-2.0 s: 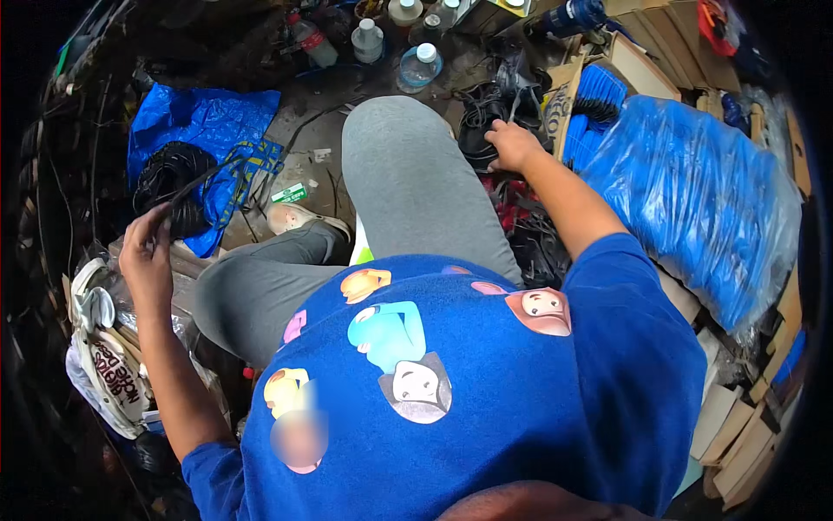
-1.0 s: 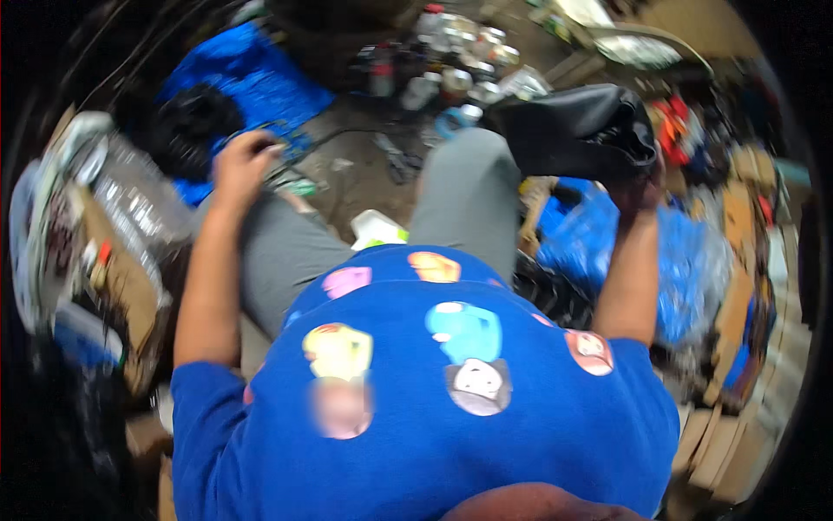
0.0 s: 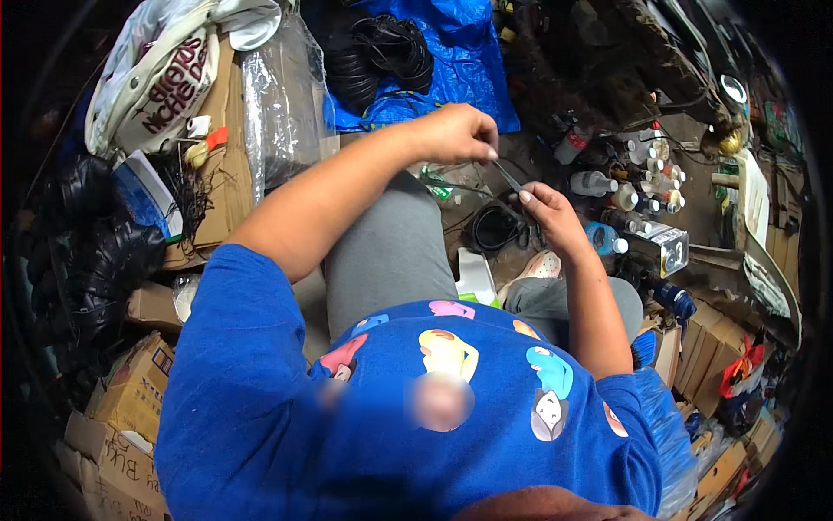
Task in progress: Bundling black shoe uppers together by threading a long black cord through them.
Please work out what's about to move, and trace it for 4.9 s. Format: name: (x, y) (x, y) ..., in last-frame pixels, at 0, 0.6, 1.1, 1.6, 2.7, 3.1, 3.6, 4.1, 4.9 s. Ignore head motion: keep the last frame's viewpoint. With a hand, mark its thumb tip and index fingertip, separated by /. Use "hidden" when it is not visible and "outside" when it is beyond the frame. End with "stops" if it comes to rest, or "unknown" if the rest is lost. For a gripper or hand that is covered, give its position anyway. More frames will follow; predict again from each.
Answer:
long black cord: (508, 176) (545, 220) (534, 209) (546, 161) hidden hidden hidden hidden hidden
stack of black shoe uppers: (397, 52) (391, 54) (400, 52) (435, 70) (530, 181) (526, 166) (489, 174) (489, 151) (464, 127)
left hand: (494, 158)/(490, 147) (426, 74)/(404, 55) (422, 77)/(408, 62) (378, 68)/(411, 48) (514, 247)/(532, 230) (500, 236)/(511, 228) (471, 232)/(497, 210) (489, 232)/(518, 209) (478, 224)/(473, 219)
right hand: (523, 194)/(515, 197) (559, 223)/(555, 226) (551, 227)/(548, 229) (563, 183)/(559, 181) (625, 239)/(588, 219) (627, 211)/(549, 220) (601, 181)/(542, 220) (576, 180)/(515, 182) (464, 218)/(517, 127)

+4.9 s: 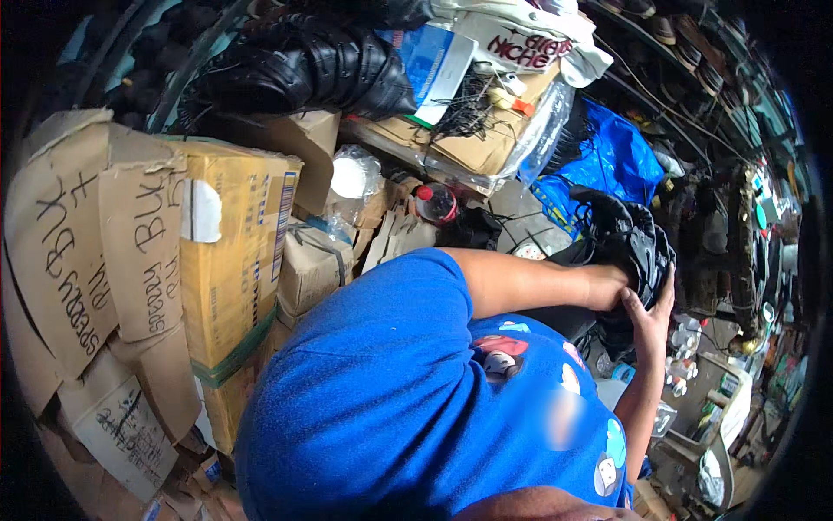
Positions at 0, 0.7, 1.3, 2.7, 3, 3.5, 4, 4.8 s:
long black cord: hidden hidden (654, 210) (620, 208) (611, 225) (601, 254) hidden hidden
single black shoe upper: (577, 321) (577, 321) (577, 321) (577, 321) (577, 321) (577, 321) (574, 322) (637, 336)
stack of black shoe uppers: (631, 245) (662, 240) (621, 220) (604, 242) stops
stack of black shoe uppers: hidden hidden hidden (612, 434) (612, 434) (618, 421) (610, 441) (661, 484)
left hand: (615, 304)/(609, 300) (635, 299)/(631, 286) (656, 175)/(653, 168) (638, 162)/(630, 145) (629, 189)/(628, 180) (575, 271)/(581, 267) (540, 323)/(543, 322) (658, 290)/(658, 308)
right hand: (626, 292)/(673, 266) (673, 275)/(688, 252) (625, 242)/(644, 231) (641, 442)/(640, 444) (588, 440)/(592, 446) (599, 420)/(615, 428) (603, 461)/(601, 462) (644, 499)/(658, 479)

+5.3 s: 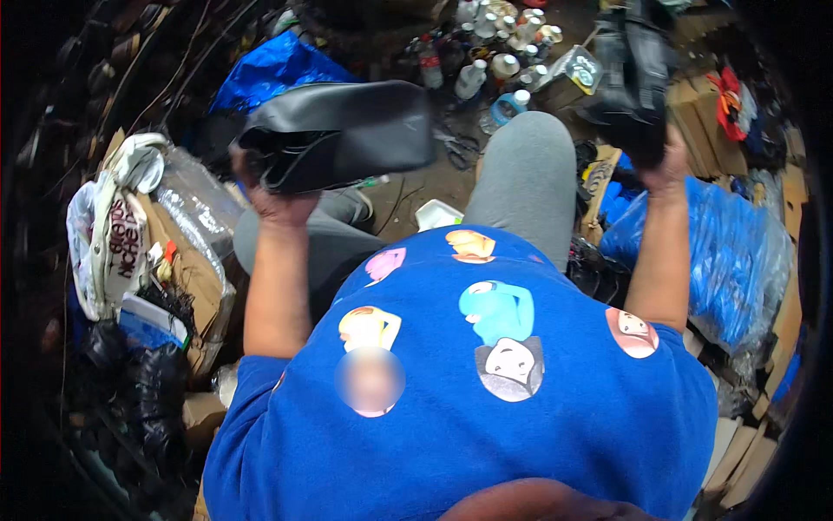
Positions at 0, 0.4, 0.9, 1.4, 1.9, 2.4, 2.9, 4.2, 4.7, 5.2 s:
single black shoe upper: (336, 134) (518, 42) hidden hidden hidden hidden hidden hidden hidden hidden
stack of black shoe uppers: (634, 78) (551, 132) (522, 107) (548, 116) (557, 116) (562, 117) (558, 109) (588, 94) (587, 97) (562, 103)
small stack of black shoe uppers: (559, 199) (559, 199) (559, 199) (559, 199) (531, 221) (517, 209) (510, 208) (540, 195) hidden hidden
left hand: (227, 154)/(272, 111) (546, 100)/(540, 43) (544, 181)/(526, 121) (542, 177)/(535, 121) (546, 176)/(545, 122) (550, 178)/(548, 121) (554, 174)/(548, 120) (534, 198)/(563, 153) (541, 196)/(563, 167) (545, 186)/(528, 153)
right hand: (638, 116)/(625, 92) (573, 115)/(573, 90) (573, 119)/(551, 103) (589, 196)/(593, 186) (564, 212)/(563, 202) (548, 200)/(544, 183) (542, 206)/(534, 180) (658, 36)/(634, 17) (617, 17)/outside (605, 48)/(590, 22)

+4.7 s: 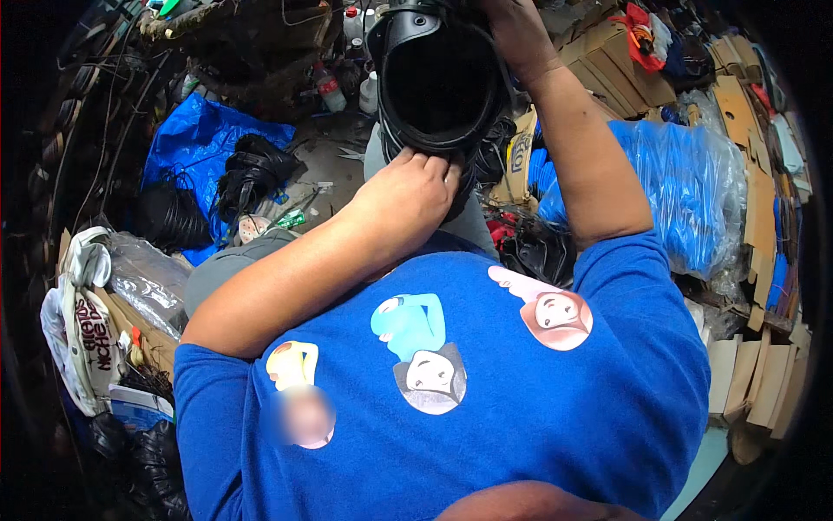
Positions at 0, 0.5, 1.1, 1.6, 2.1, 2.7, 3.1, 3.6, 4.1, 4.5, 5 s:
stack of black shoe uppers: (440, 85) (419, 102) (407, 88) (432, 89) (404, 86) (431, 88) (439, 79) (431, 129) (422, 85) (381, 81) (408, 116)
stack of black shoe uppers: (495, 150) (495, 150) (495, 150) (502, 147) (496, 149) (581, 83) (560, 16) (453, 26) outside hidden hidden
left hand: (439, 194)/(456, 157) (445, 181)/(421, 154) (453, 179)/(445, 137) (478, 179)/(466, 134) (463, 174)/(450, 129) (460, 161)/(447, 126) (461, 146)/(461, 123) (434, 179)/(435, 150) (455, 83)/(436, 76) (433, 92)/(415, 100) (341, 72)/(335, 67)
right hand: outside (473, 24)/(457, 2) (498, 172)/(506, 165) (485, 182)/(487, 175) (476, 179)/(483, 176) (596, 91)/(593, 71) (499, 86)/(515, 61) (443, 119)/(450, 111) (410, 131)/(409, 112) (451, 187)/(445, 167) (461, 95)/(422, 100)

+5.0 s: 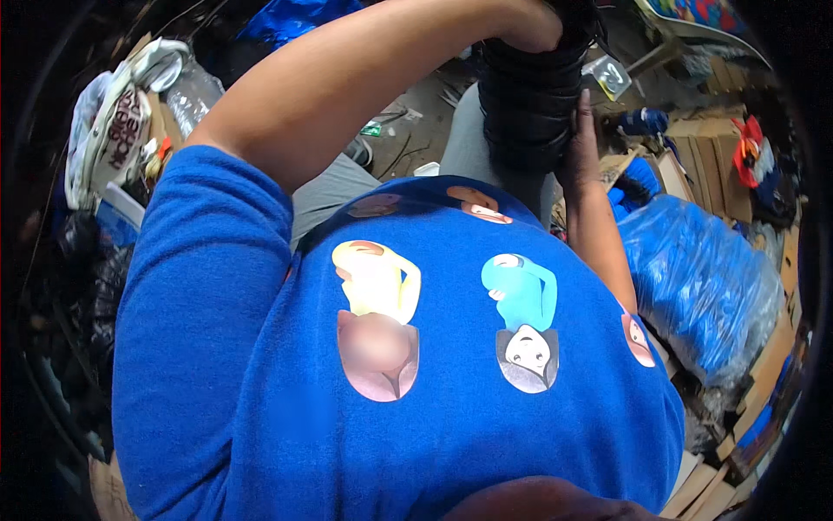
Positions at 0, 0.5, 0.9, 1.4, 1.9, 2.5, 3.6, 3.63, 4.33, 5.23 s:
stack of black shoe uppers: (534, 85) (407, 41) (320, 70) (270, 89) (305, 94) (333, 102) (281, 130) (276, 133) (273, 134) (303, 141)
stack of black shoe uppers: hidden hidden hidden hidden hidden hidden (400, 87) (401, 87) (426, 106) (426, 106)
left hand: (495, 15)/(490, 10) (331, 2)/outside (289, 41)/(302, 30) (240, 95)/(252, 87) (297, 99)/(313, 84) (341, 102)/(342, 98) (309, 120)/(307, 123) (303, 126)/(301, 128) (295, 121)/(294, 122) (308, 130)/(315, 121)
right hand: (589, 93)/(551, 80) outside (353, 20)/(343, 16) (304, 24)/(304, 42) (328, 52)/(355, 51) (357, 86)/(384, 82) (394, 87)/(406, 59) (402, 87)/(411, 57) (365, 153)/(367, 143) (335, 122)/(328, 125)

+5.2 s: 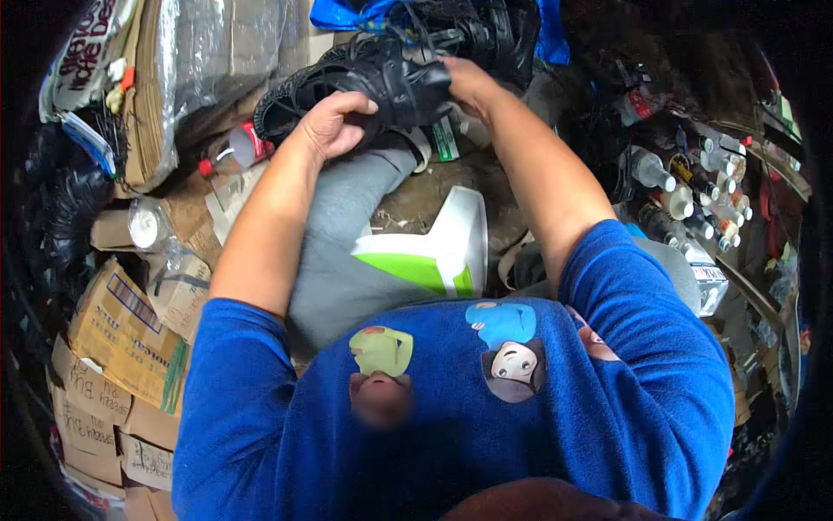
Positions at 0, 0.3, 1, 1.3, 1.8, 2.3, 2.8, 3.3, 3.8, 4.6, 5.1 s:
long black cord: hidden hidden hidden hidden hidden hidden (424, 107) (362, 95) (323, 108) (361, 99) (363, 47)
stack of black shoe uppers: (364, 89) (380, 107) (382, 89) (391, 88) (381, 90) (359, 71) (401, 80) (358, 75) (386, 46) (349, 32) outside
left hand: (371, 103)/(392, 88) (377, 161)/(395, 141) (426, 85)/(422, 68) (428, 65)/(424, 61) (401, 97)/(410, 93) (408, 74)/(397, 65) (423, 133)/(414, 131) (354, 122)/(351, 124) (289, 216)/(272, 175) (327, 205)/(317, 172) (328, 153)/(314, 125)
right hand: (426, 74)/(414, 71) (437, 85)/(426, 86) (450, 39)/(415, 66) (453, 31)/(455, 41) (390, 106)/(431, 44) (393, 83)/(417, 19) (445, 78)/(471, 26) (417, 85)/(449, 48) (450, 69)/(490, 56) (464, 55)/(463, 14) (451, 15)/outside

